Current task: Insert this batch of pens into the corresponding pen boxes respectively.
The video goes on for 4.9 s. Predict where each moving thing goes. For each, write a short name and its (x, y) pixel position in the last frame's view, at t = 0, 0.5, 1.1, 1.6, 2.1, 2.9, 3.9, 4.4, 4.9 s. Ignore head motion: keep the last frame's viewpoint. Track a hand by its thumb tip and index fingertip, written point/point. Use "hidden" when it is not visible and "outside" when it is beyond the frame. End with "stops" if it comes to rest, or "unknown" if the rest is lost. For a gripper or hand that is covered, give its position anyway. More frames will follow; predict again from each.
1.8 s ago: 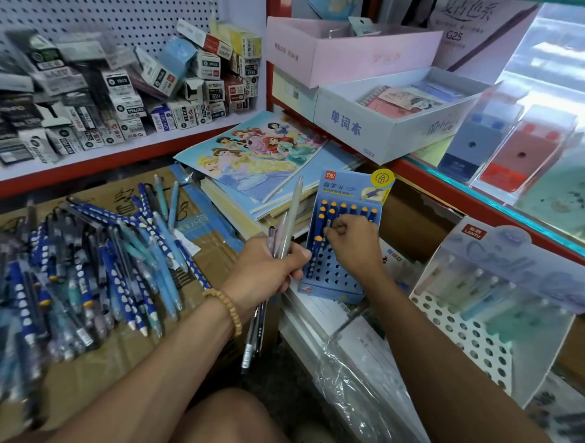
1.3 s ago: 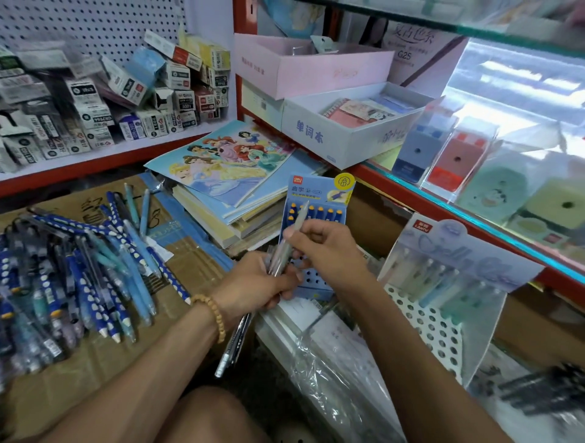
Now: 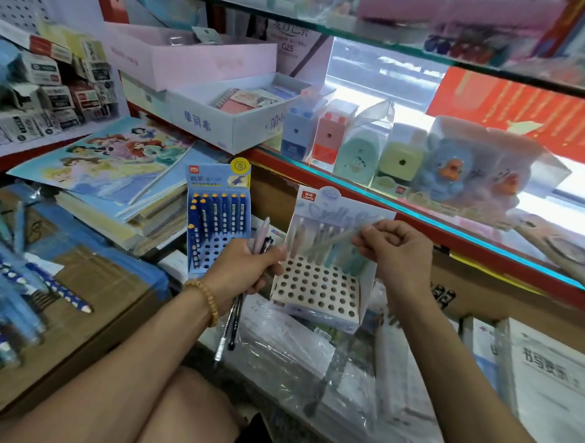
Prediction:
small bunch of black and pastel pens: (242, 292) (237, 289) (218, 270) (201, 280) (266, 303) (335, 343) (344, 323) (333, 327) (349, 364)
pale translucent pen: (336, 239) (319, 245) (326, 249) stops
black gel pen: hidden hidden hidden (220, 241) (349, 257) (466, 315) (460, 321) stops
black gel pen: hidden hidden hidden hidden hidden hidden (368, 345) (435, 309) (488, 327)
pink translucent pen: (260, 239) (246, 234) (195, 215) (184, 217) (274, 246) (319, 282) (325, 282) (329, 281) (348, 325)
left hand: (285, 246)/(284, 261) (262, 237)/(272, 248) (210, 211)/(221, 226) (214, 214)/(214, 229) (310, 253)/(305, 273) (338, 273)/(346, 298) (308, 250)/(329, 276) (352, 271)/(356, 299) (361, 309)/(375, 322)
right hand: (366, 226)/(365, 226) (328, 238)/(326, 241) (247, 261)/(252, 270) (260, 255)/(252, 257) (394, 232)/(375, 242) (479, 301)/(472, 310) (398, 356)/(393, 341) (459, 305)/(454, 296) (529, 315)/(528, 312)

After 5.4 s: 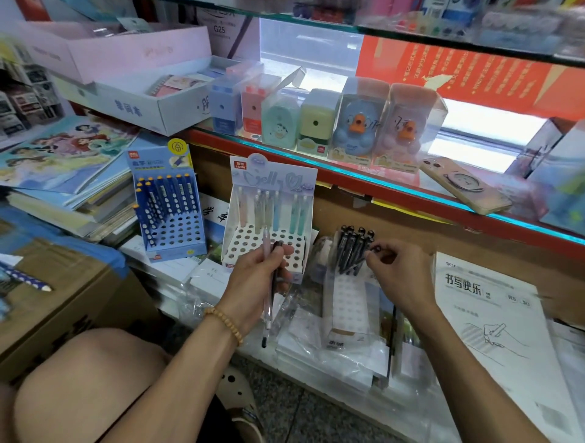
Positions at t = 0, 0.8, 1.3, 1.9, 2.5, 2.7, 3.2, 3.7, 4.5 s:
small bunch of black and pastel pens: (270, 290) (284, 288) hidden hidden hidden hidden hidden hidden hidden
black gel pen: (273, 279) (302, 275) (380, 236) (364, 253) hidden hidden hidden hidden hidden
pink translucent pen: (267, 260) (285, 272) (291, 269) (282, 278) (294, 258) (269, 242) (242, 215) (246, 189) (247, 202)
left hand: (282, 249)/(295, 252) (304, 268)/(315, 264) (306, 258)/(319, 266) (288, 253)/(302, 256) (285, 247)/(285, 242) (253, 230)/(251, 230) (223, 236)/(227, 238) (196, 229)/(203, 236) (185, 226)/(193, 233)
right hand: (366, 250)/(363, 246) (316, 245)/(313, 245) (407, 210)/(403, 203) (365, 243)/(365, 237) (328, 245)/(326, 249) (295, 260)/(292, 252) (263, 186)/(264, 179) (250, 167)/(250, 166) (250, 183)/(253, 184)

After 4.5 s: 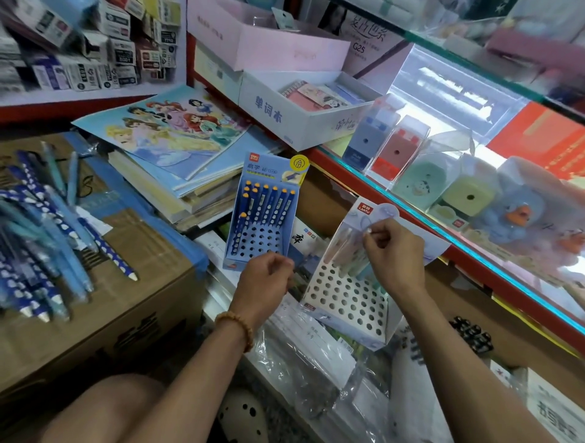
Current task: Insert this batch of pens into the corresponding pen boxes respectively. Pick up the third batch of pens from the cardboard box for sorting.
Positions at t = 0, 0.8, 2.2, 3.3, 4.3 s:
left hand: (290, 257)/(297, 267) (263, 255)/(272, 264) outside outside outside
right hand: (367, 230)/(368, 232) (342, 250)/(336, 245) outside/(5, 169) outside/(26, 186) outside

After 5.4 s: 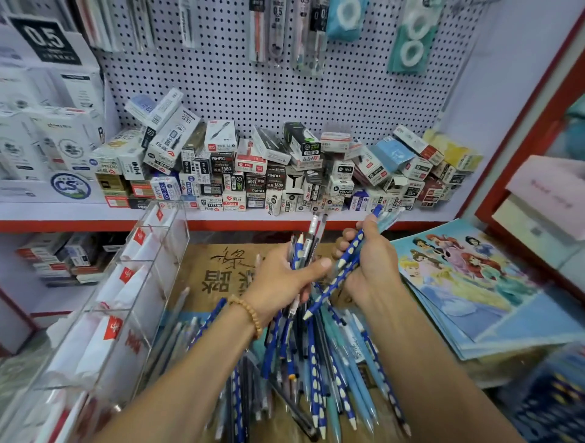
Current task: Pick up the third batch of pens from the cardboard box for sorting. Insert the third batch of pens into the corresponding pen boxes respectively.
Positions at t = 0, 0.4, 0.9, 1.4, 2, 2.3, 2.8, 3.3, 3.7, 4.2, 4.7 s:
bunch of blue pencils and black pens: (291, 292) (305, 306) (412, 355) outside outside outside outside outside outside outside outside
light blue translucent pen: (373, 233) (427, 225) (569, 333) outside hidden hidden outside outside outside stops
mint green translucent pen: (380, 230) (438, 221) outside outside hidden hidden hidden outside outside hidden outside
left hand: (332, 262)/(319, 263) (358, 295)/(353, 281) (496, 324)/(461, 321) outside outside outside outside outside outside outside outside
right hand: (367, 215)/(355, 227) (418, 204)/(407, 213) (511, 288)/(496, 301) outside unknown

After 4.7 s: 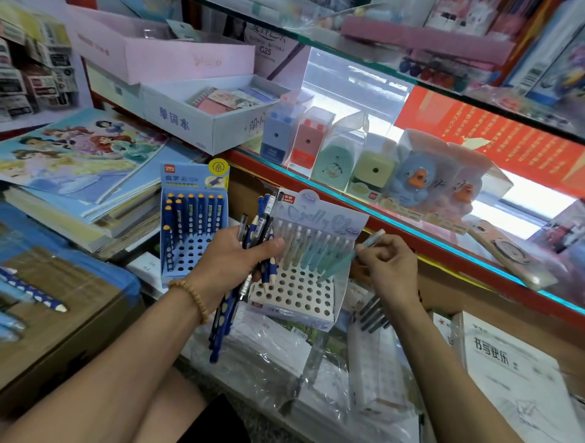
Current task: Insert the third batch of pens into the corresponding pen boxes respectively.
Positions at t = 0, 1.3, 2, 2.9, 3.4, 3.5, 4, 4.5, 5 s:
bunch of blue pencils and black pens: (242, 274) (240, 286) (122, 270) (123, 276) (129, 285) (129, 285) (128, 284) (127, 284) (121, 286)
blue spotted pencil: (267, 251) (273, 258) (212, 204) (187, 221) stops
blue spotted pencil: hidden hidden (140, 248) (140, 252) (169, 223) (173, 217) (210, 208) (200, 217) (198, 221)
left hand: (282, 241)/(278, 245) (287, 259)/(287, 255) (152, 225)/(153, 234) (153, 223)/(147, 230) (165, 232)/(170, 238) (167, 236)/(170, 241) (158, 235)/(154, 242) (164, 237)/(152, 244) (161, 239)/(148, 244)
right hand: (359, 244)/(365, 243) (297, 219)/(282, 232) (220, 188)/(221, 190) (190, 210)/(199, 216) (179, 195)/(178, 205) (176, 204)/(179, 210) (214, 203)/(213, 207) (202, 212)/(206, 218) (197, 223)/(201, 232)

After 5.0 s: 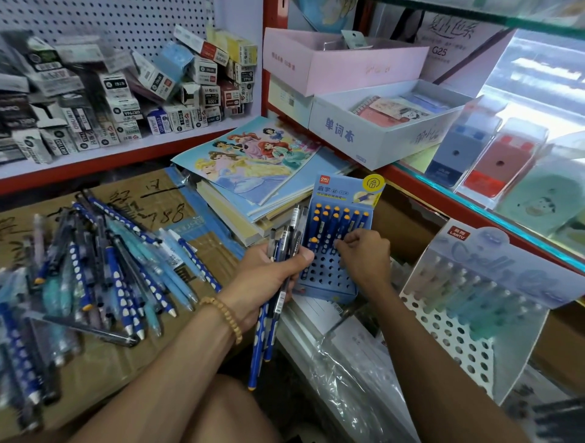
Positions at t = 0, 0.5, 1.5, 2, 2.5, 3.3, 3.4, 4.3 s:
bunch of blue pencils and black pens: (274, 292) (304, 297) (450, 393) outside outside outside outside outside
black gel pen: (298, 236) (335, 243) outside outside outside outside outside outside
black gel pen: hidden hidden (495, 309) (571, 409) (542, 386) (558, 399) (569, 410) outside
left hand: (314, 254)/(302, 257) (351, 261)/(339, 267) (518, 345)/(514, 355) outside (564, 426)/(555, 430) outside/(559, 436) outside (562, 415)/(561, 423)
right hand: (336, 237)/(338, 247) (346, 227)/(344, 243) outside outside outside outside outside outside

